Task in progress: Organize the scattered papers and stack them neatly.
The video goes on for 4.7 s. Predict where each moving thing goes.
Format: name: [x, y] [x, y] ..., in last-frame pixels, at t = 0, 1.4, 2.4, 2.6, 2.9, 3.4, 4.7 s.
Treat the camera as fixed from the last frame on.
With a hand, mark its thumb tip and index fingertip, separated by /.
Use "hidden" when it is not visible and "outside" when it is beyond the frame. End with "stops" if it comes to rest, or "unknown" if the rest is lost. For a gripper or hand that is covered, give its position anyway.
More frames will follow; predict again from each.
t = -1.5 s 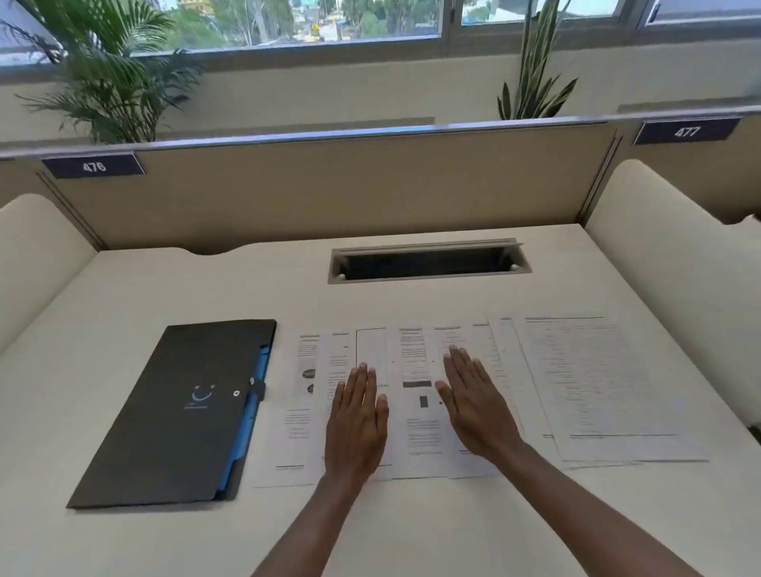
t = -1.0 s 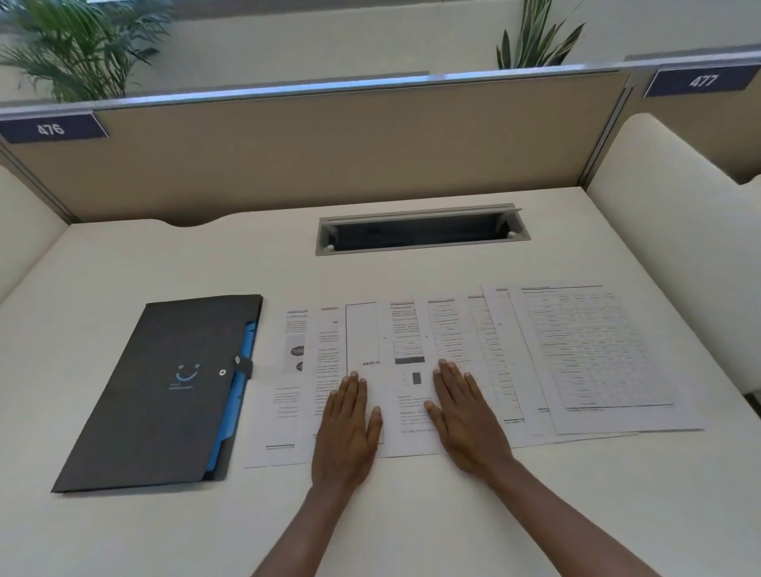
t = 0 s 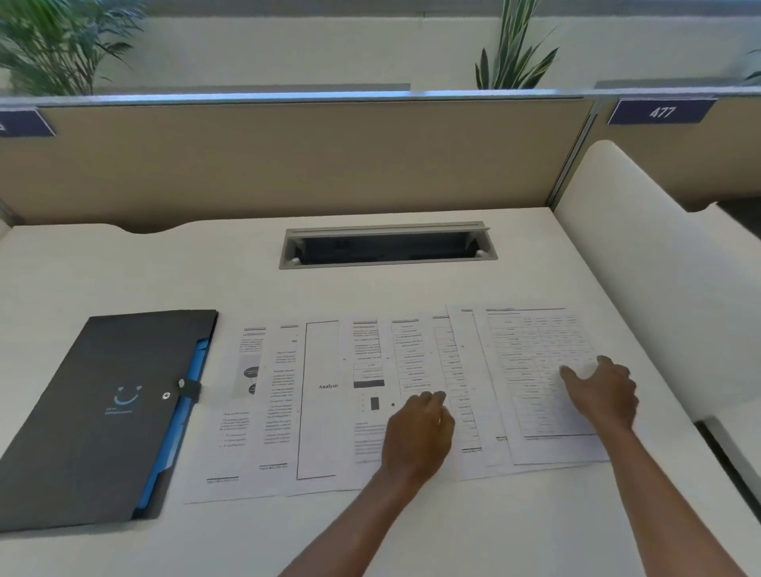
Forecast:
stack of printed papers: [545, 381] [525, 378] [527, 378] [530, 375] [534, 375] [543, 351] [504, 375]
left hand: [446, 407]/[446, 394] [478, 363]/[462, 357] [484, 359]/[461, 351] [492, 348]/[467, 345] [497, 343]/[494, 346] [507, 337]/[509, 332] [437, 337]/[417, 326]
right hand: [565, 370]/[601, 369] [537, 366]/[575, 341] [535, 365]/[572, 349] [534, 365]/[569, 354] [533, 365]/[570, 349] [566, 318]/[565, 322] [537, 341]/[539, 355]

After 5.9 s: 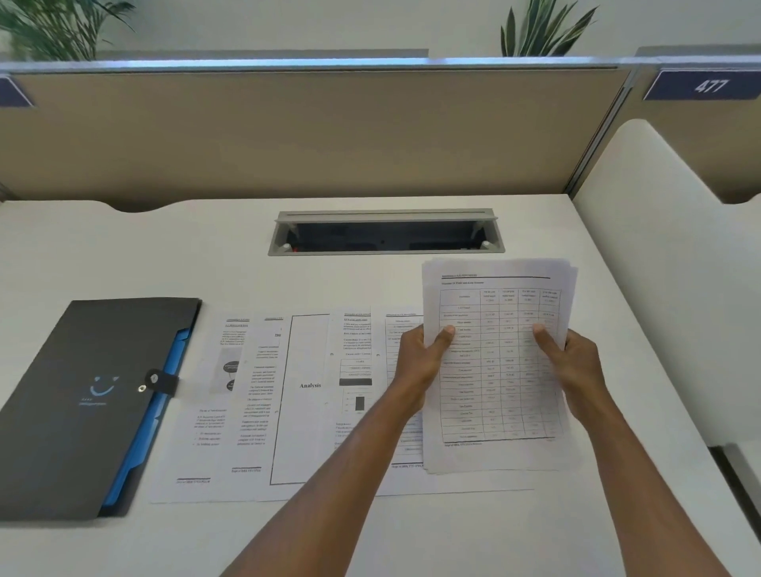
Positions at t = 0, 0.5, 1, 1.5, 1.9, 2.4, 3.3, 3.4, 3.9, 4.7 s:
stack of printed papers: [497, 363] [511, 320] [541, 310] [481, 341] [450, 386] [447, 385] [442, 389] [443, 388] [447, 349] [476, 309]
left hand: [456, 325]/[454, 323] [463, 297]/[466, 294] [473, 322]/[478, 302] [437, 316]/[431, 309] [397, 363]/[397, 360] [398, 355]/[369, 338] [410, 374]/[375, 327] [407, 369]/[368, 326] [426, 321]/[407, 296] [451, 313]/[452, 281]
right hand: [535, 324]/[529, 326] [556, 312]/[544, 307] [572, 322]/[557, 315] [530, 323]/[524, 325] [498, 365]/[501, 375] [497, 366]/[501, 374] [471, 377]/[499, 380] [471, 378]/[499, 380] [491, 337]/[499, 338] [507, 328]/[487, 310]

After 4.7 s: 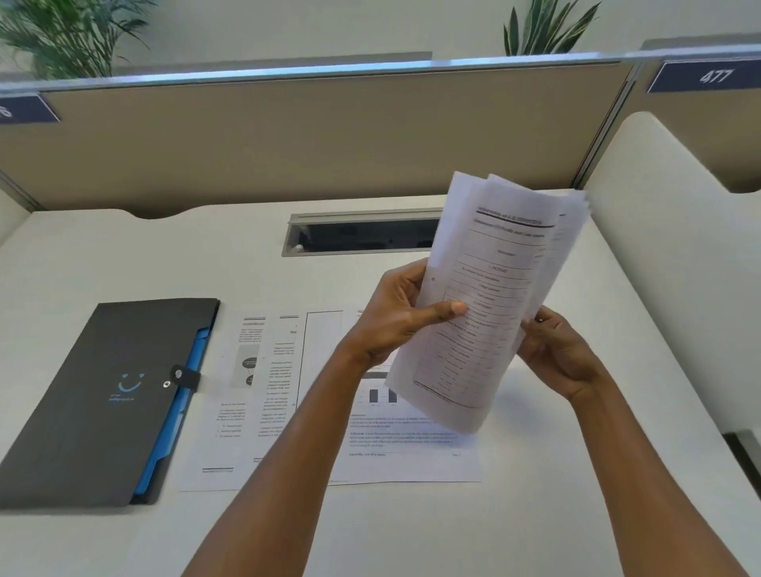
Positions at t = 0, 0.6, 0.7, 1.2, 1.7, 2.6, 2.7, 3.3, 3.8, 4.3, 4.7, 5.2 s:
stack of printed papers: [485, 300] [485, 326] [484, 312] [465, 302] [452, 296] [368, 394] [368, 394] [364, 396] [360, 397] [358, 399] [362, 376] [359, 284]
left hand: [461, 302]/[461, 272] [428, 322]/[428, 316] [425, 316]/[424, 297] [432, 317]/[424, 288] [422, 297]/[409, 279] [317, 374]/[305, 364] [313, 374]/[301, 365] [318, 370]/[296, 352] [310, 370]/[301, 358] [309, 369]/[303, 358] [318, 353]/[314, 332] [298, 296]/[297, 277]
right hand: [516, 318]/[496, 302] [505, 311]/[491, 305] [502, 306]/[494, 290] [487, 318]/[486, 290] [492, 302]/[482, 286] [411, 374]/[423, 380] [413, 378]/[429, 378] [413, 369]/[427, 371] [413, 366]/[442, 357] [400, 363]/[421, 363] [391, 346]/[422, 332] [398, 308]/[391, 289]

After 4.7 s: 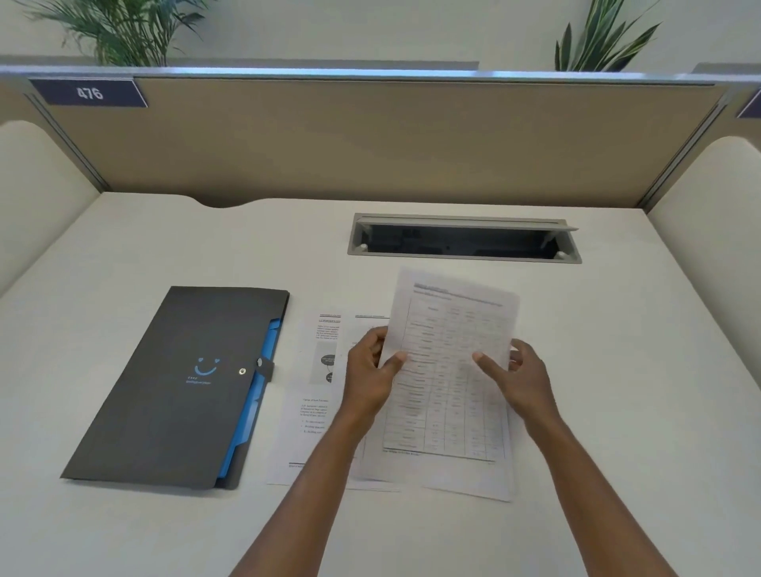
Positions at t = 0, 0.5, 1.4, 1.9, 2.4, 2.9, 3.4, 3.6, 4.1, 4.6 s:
stack of printed papers: [445, 381] [468, 288] [406, 379] [398, 402] [376, 401] [372, 404] [363, 401] [367, 390] [394, 306] [396, 306]
left hand: [404, 354]/[402, 332] [412, 296]/[405, 277] [379, 350]/[361, 326] [356, 359]/[333, 344] [340, 347]/[304, 335] [338, 369]/[299, 348] [330, 363]/[316, 357] [338, 350]/[332, 335] [346, 319]/[346, 294] [359, 326]/[356, 301]
right hand: [476, 353]/[501, 341] [503, 316]/[492, 297] [445, 370]/[445, 349] [439, 390]/[452, 380] [414, 389]/[434, 383] [416, 398]/[432, 398] [406, 391]/[425, 401] [405, 374]/[438, 373] [419, 349]/[415, 318] [423, 342]/[419, 310]

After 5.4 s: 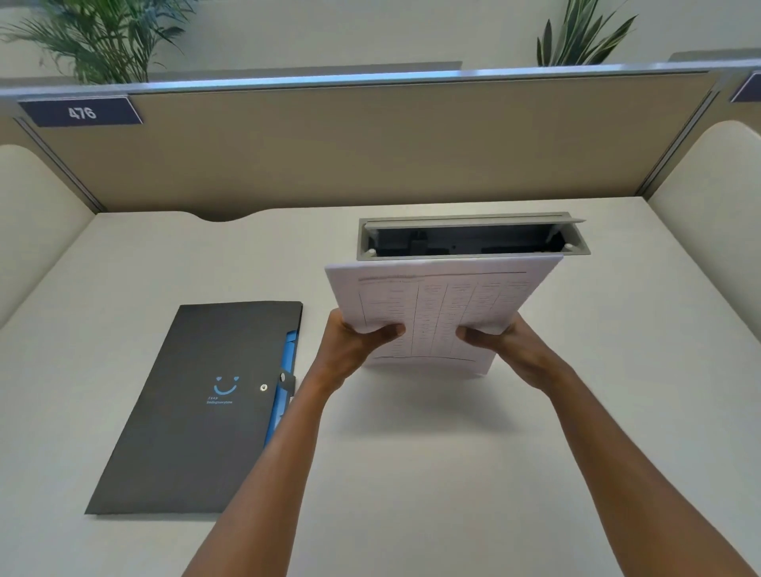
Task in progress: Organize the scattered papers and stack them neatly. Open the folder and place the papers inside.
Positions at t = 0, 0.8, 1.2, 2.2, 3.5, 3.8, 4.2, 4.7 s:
stack of printed papers: [433, 309] [432, 355] [433, 380] [432, 410] stops
left hand: [399, 326]/[391, 290] [406, 348]/[396, 333] [408, 375]/[398, 359] [371, 387]/[369, 373] [290, 401]/[246, 367] [274, 394]/[249, 378] [274, 383]/[263, 368] [224, 367]/[236, 367]
right hand: [457, 332]/[456, 295] [464, 355]/[451, 346] [457, 377]/[453, 369] [474, 388]/[473, 398] [313, 400]/[322, 369] [272, 397]/[274, 357] [299, 392]/[291, 390] [314, 393]/[298, 391]

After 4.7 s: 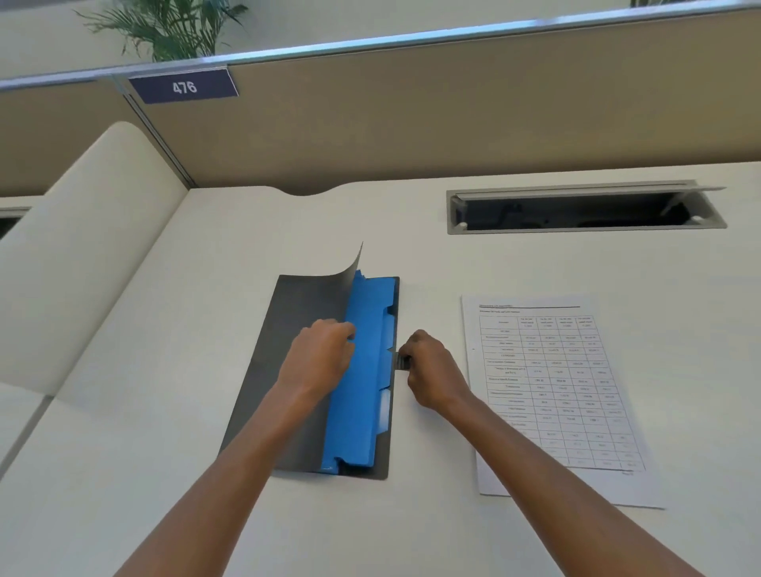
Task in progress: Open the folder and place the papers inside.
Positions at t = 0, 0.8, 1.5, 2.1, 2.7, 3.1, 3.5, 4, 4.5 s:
black and blue expanding folder: [323, 371] [316, 369] [310, 370] [313, 374] [309, 369] [309, 359] [332, 317] [406, 391] [422, 383]
left hand: [339, 336]/[346, 337] [322, 332]/[333, 324] [356, 358]/[336, 324] [338, 362]/[341, 351] [298, 348]/[309, 313] [280, 342]/[290, 342] [292, 289]/[303, 275] [375, 357]/[404, 342] [363, 347]/[396, 312]
right hand: [419, 367]/[401, 364] [358, 350]/[358, 340] [351, 349]/[360, 365] [357, 351]/[357, 364] [368, 361]/[381, 373] [469, 336]/[473, 325] [388, 329]/[420, 256] [383, 351]/[419, 255] [460, 343]/[448, 324]

